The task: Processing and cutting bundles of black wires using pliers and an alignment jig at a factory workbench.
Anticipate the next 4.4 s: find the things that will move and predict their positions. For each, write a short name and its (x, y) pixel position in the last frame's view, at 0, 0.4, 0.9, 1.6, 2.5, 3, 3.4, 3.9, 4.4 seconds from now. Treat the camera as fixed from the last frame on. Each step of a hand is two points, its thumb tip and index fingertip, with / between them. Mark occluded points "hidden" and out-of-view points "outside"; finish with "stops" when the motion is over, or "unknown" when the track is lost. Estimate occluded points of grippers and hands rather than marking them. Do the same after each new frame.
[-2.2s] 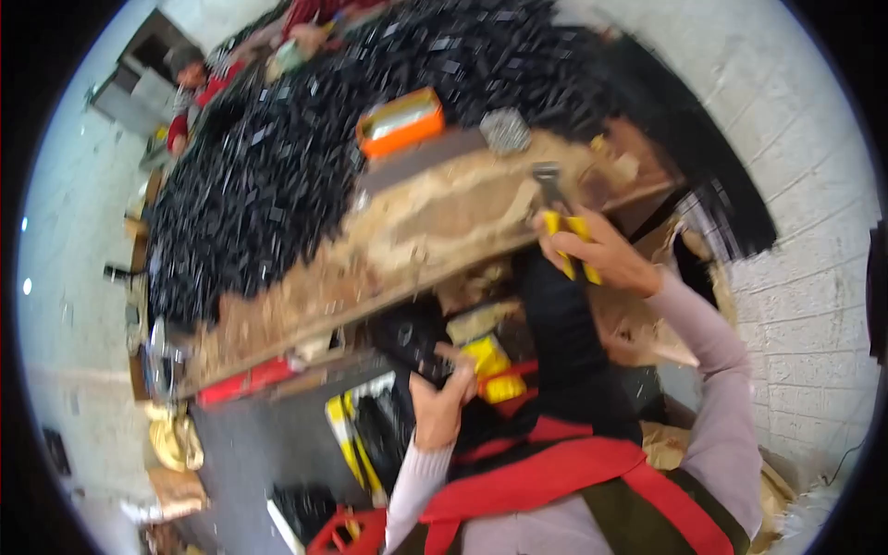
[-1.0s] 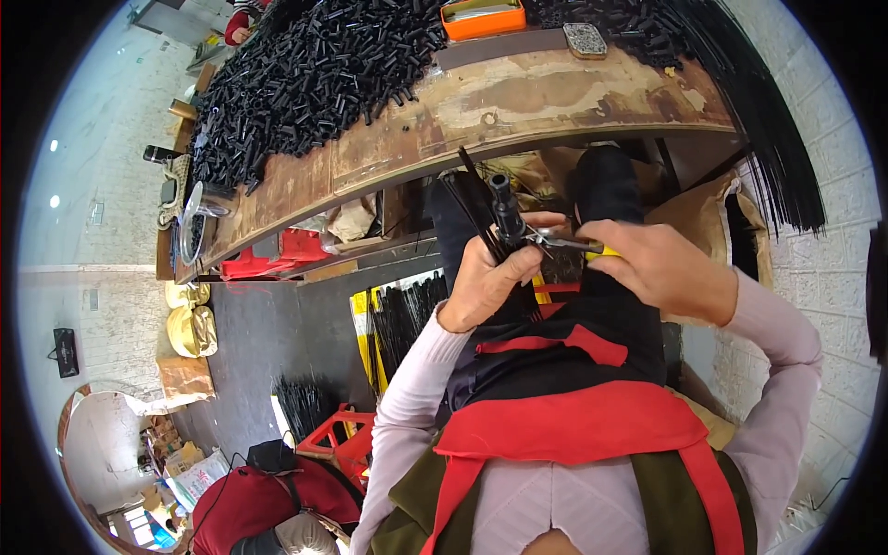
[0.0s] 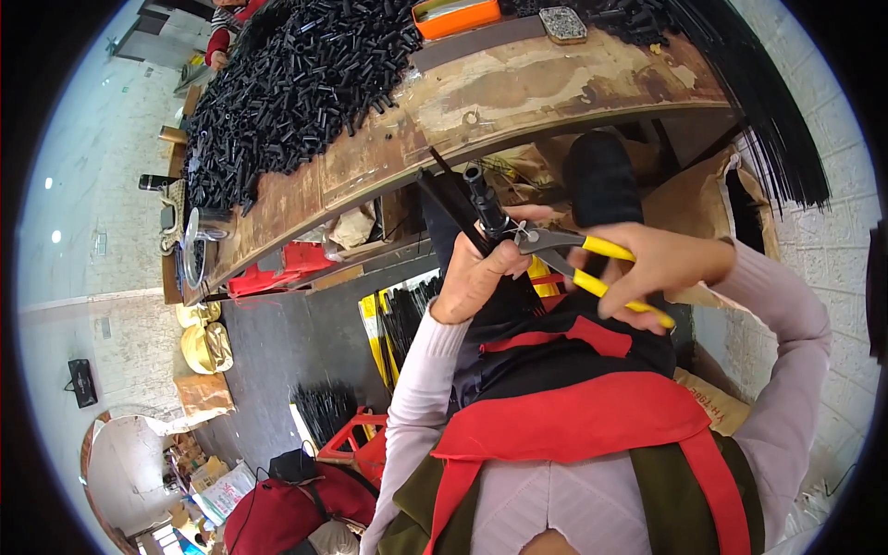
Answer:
yellow-handled end-cutting pliers: (577, 259) (572, 241) (578, 239) (567, 234) (576, 169) (591, 218) (558, 222) (567, 188) (569, 196)
bundle of black umbrella ribs with hub: (480, 228) (481, 228) (477, 234) (481, 222) (500, 222) (498, 246) (475, 232) (487, 225) (482, 225)
left hand: (516, 245)/(538, 212) (519, 238)/(528, 216) (506, 250)/(521, 238) (515, 224)/(517, 218) (530, 224)/(539, 211) (534, 271)/(534, 244) (507, 240)/(510, 242) (522, 227)/(523, 233) (518, 231)/(518, 235)
right hand: (600, 294)/(571, 258) (583, 267)/(578, 241) (580, 269)/(615, 281) (569, 259)/(573, 261) (609, 153)/(542, 132) (596, 225)/(557, 211) (569, 238)/(537, 206) (612, 185)/(544, 154) (612, 194)/(551, 157)

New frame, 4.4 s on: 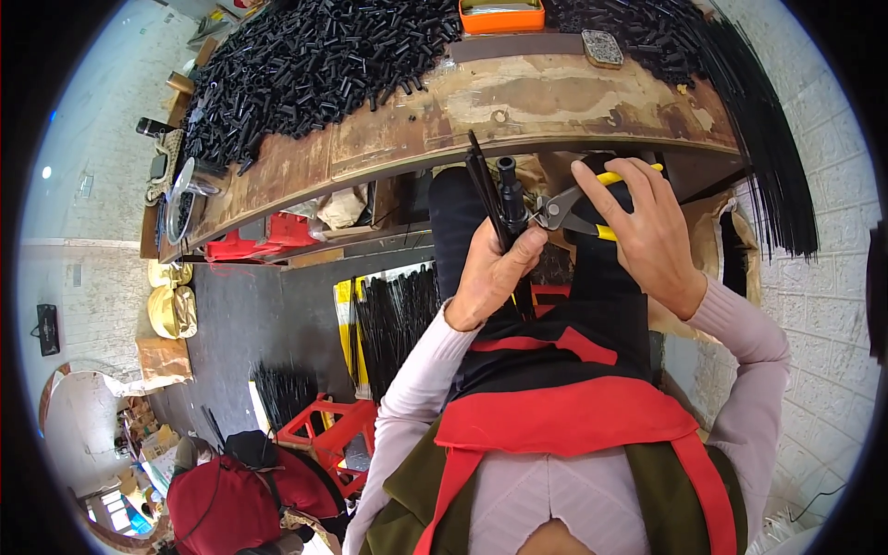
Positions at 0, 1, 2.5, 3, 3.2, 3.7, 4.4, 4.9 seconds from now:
yellow-handled end-cutting pliers: (591, 207) (595, 241) (601, 266) (590, 257) (594, 256) (581, 236) (600, 50) (614, 25)
bundle of black umbrella ribs with hub: (502, 219) (501, 222) (519, 221) (511, 221) (514, 222) (498, 205) (503, 178) (502, 208)
left hand: (540, 231)/(534, 235) (536, 234)/(529, 243) (553, 238)/(570, 218) (551, 239)/(552, 223) (556, 240)/(552, 225) (538, 215)/(532, 198) (539, 180)/(537, 180) (540, 208)/(538, 202)
right hand: (629, 212)/(583, 166) (608, 277)/(581, 219) (633, 320)/(592, 310) (593, 275)/(587, 270) (603, 278)/(599, 274) (585, 246)/(591, 241) (609, 59)/(611, 53) (604, 41)/(610, 47)

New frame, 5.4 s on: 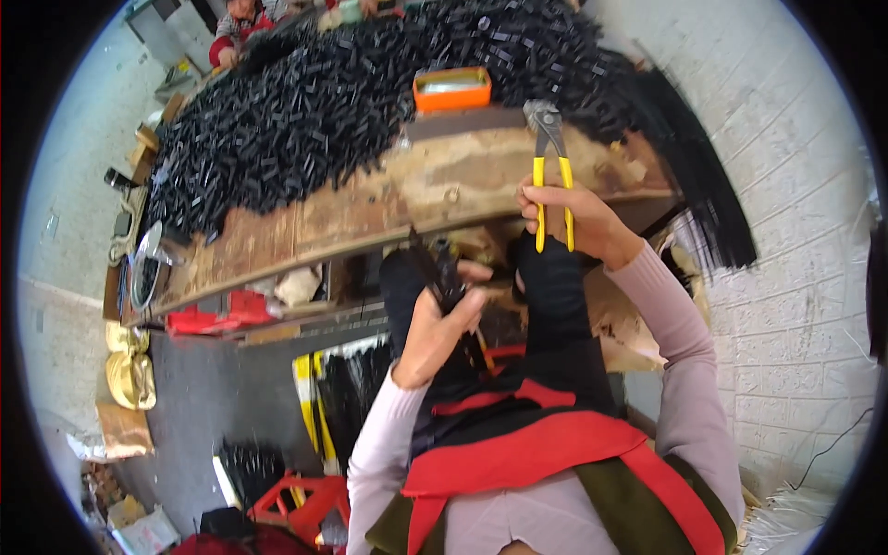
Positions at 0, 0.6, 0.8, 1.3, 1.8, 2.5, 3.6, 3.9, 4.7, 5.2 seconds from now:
yellow-handled end-cutting pliers: (552, 166) (546, 264) (549, 263) (547, 267) (546, 311) (565, 304) (558, 175) stops
bundle of black umbrella ribs with hub: (447, 289) (468, 293) (473, 292) (468, 292) (464, 285) (475, 286) (570, 268) (615, 292) (510, 316) (507, 325)
left hand: (480, 289)/(482, 275) (476, 292)/(507, 262) (482, 289)/(511, 262) (480, 289)/(507, 258) (465, 289)/(510, 286) (472, 286)/(514, 291) (397, 271)/(437, 257) (468, 309)/(499, 312) (500, 311)/(499, 296) (507, 315)/(500, 313)
right hand: (528, 187)/(521, 191) (514, 287)/(504, 286) (517, 285)/(507, 284) (509, 290)/(508, 285) (551, 328)/(530, 311) (570, 321)/(554, 310) (669, 264)/(672, 236) (691, 293)/(694, 255) (509, 311)/(516, 297) (513, 327)/(528, 303)

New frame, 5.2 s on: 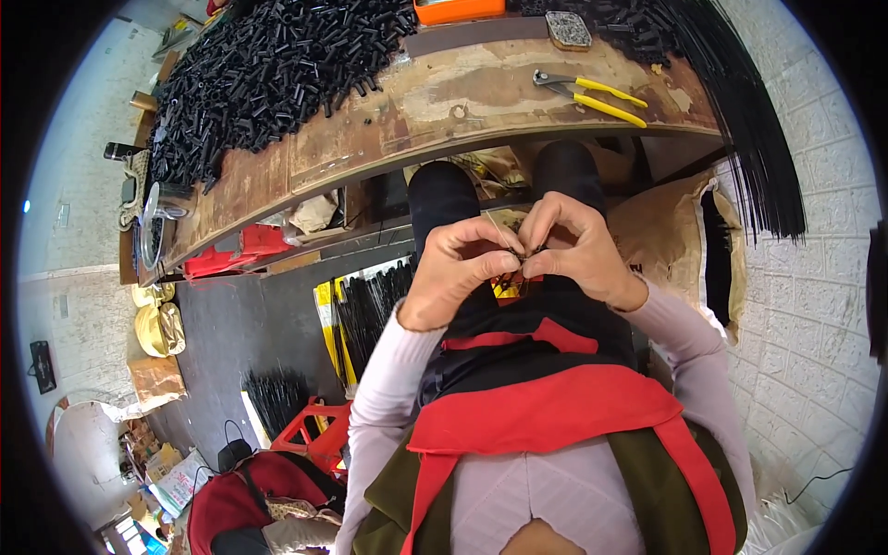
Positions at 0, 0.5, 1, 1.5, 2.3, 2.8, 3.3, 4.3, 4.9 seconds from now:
bundle of black umbrella ribs with hub: (516, 269) (530, 267) (540, 220) (566, 217) (563, 277) (558, 267) (559, 262) (625, 260) (527, 227)
small black plastic notched cap: hidden hidden (677, 60) (633, 124) (621, 220) (606, 202) (603, 201) (659, 229) (505, 150)
left hand: (517, 259)/(509, 254) (521, 276)/(523, 263) (539, 223)/(526, 215) (577, 225)/(586, 198) (603, 284)/(617, 240) (592, 247)/(596, 219) (593, 237)/(596, 215) (632, 229)/(640, 228) (533, 188)/(495, 131)
right hand: (523, 273)/(544, 245) (537, 264)/(553, 238) (673, 77)/(679, 68) (648, 130)/(646, 119) (637, 227)/(638, 212) (620, 207)/(615, 194) (617, 201)/(614, 191) (662, 255)/(670, 225) (531, 231)/(526, 220)

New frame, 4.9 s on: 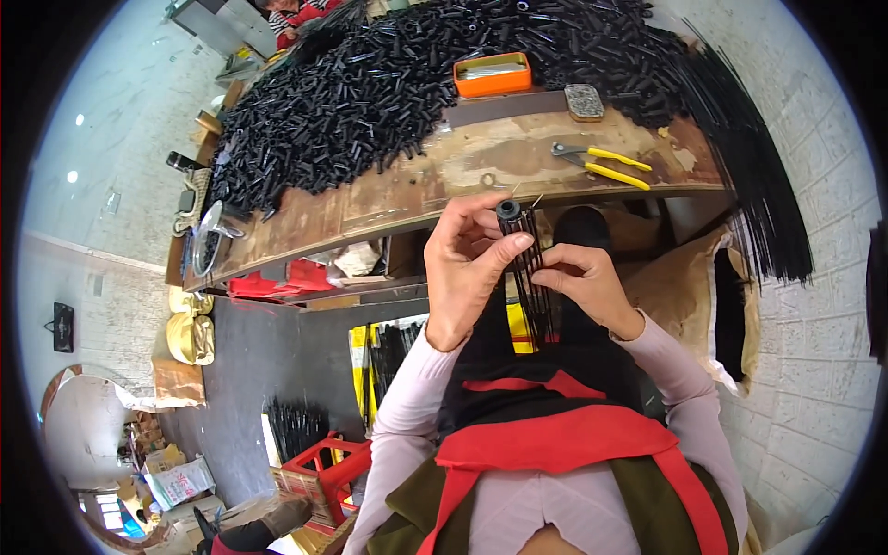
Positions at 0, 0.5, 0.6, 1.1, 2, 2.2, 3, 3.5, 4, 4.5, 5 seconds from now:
yellow-handled end-cutting pliers: (598, 161) (598, 161) (598, 161) (598, 161) (553, 241) (548, 237) (572, 327) (572, 320) (568, 328) (550, 309) (542, 298)
bundle of black umbrella ribs with hub: (529, 275) (473, 268) (478, 274) (461, 242) (495, 271) (489, 290) (496, 322) (508, 306) (505, 314) (481, 303) (482, 300)
small black plastic notched cap: (508, 211) (445, 203) (446, 209) (428, 201) (483, 240) (475, 257) (492, 313) (499, 293) (496, 300) (471, 282) (469, 276)
left hand: (529, 241)/(501, 195) (449, 217)/(446, 186) (458, 219)/(447, 189) (454, 205)/(452, 183) (504, 242)/(505, 210) (498, 264)/(505, 229) (507, 335)/(528, 294) (517, 309)/(540, 274) (509, 313)/(532, 283) (493, 302)/(517, 271) (488, 292)/(502, 273)
right hand: (535, 281)/(532, 272) (477, 268)/(479, 263) (475, 270)/(479, 264) (542, 223)/(548, 216) (571, 253)/(540, 209) (569, 241)/(532, 199) (573, 369)/(563, 325) (578, 352)/(563, 319) (571, 362)/(567, 325) (570, 339)/(554, 305) (541, 313)/(541, 318)

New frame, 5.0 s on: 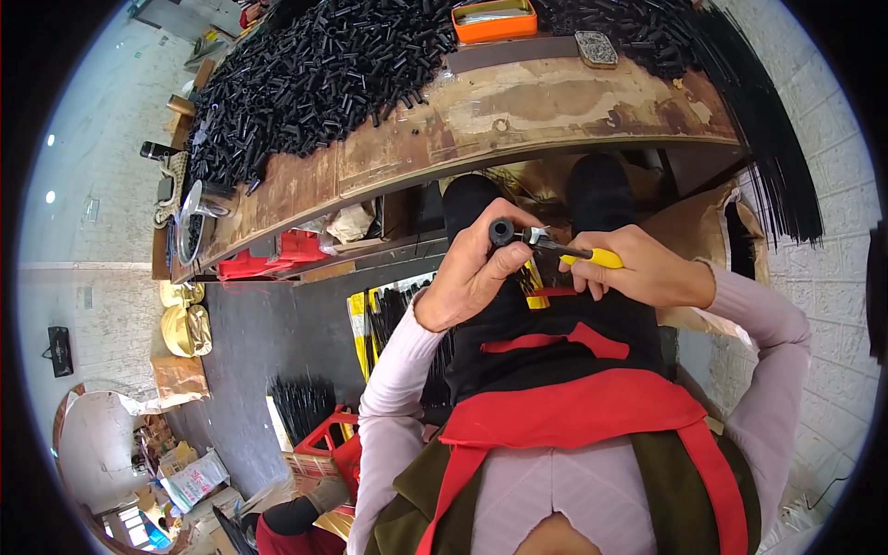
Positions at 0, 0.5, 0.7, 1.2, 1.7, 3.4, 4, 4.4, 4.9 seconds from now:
yellow-handled end-cutting pliers: (577, 254) (590, 266) (582, 237) (597, 60) (596, 30) (644, 190) (632, 214) (593, 206) (608, 252)
bundle of black umbrella ribs with hub: (519, 258) (520, 267) (515, 243) (530, 204) (539, 217) (568, 247) (565, 242) (530, 250) (529, 256)
small black plastic notched cap: (502, 232) (509, 256) (492, 219) (512, 168) (537, 191) (571, 204) (569, 205) (527, 205) (535, 215)
left hand: (529, 249)/(536, 227) (527, 275)/(525, 260) (507, 230)/(514, 195) (512, 166)/(534, 165) (542, 191)/(561, 185) (566, 204)/(588, 179) (566, 208)/(589, 188) (512, 205)/(551, 168) (517, 212)/(553, 230)
right hand: (578, 270)/(574, 275) (584, 290)/(604, 312) (580, 252)/(596, 248) (615, 67)/(610, 59) (599, 47)/(603, 45) (602, 212)/(604, 201) (594, 218)/(599, 198) (597, 233)/(599, 226) (611, 261)/(587, 235)

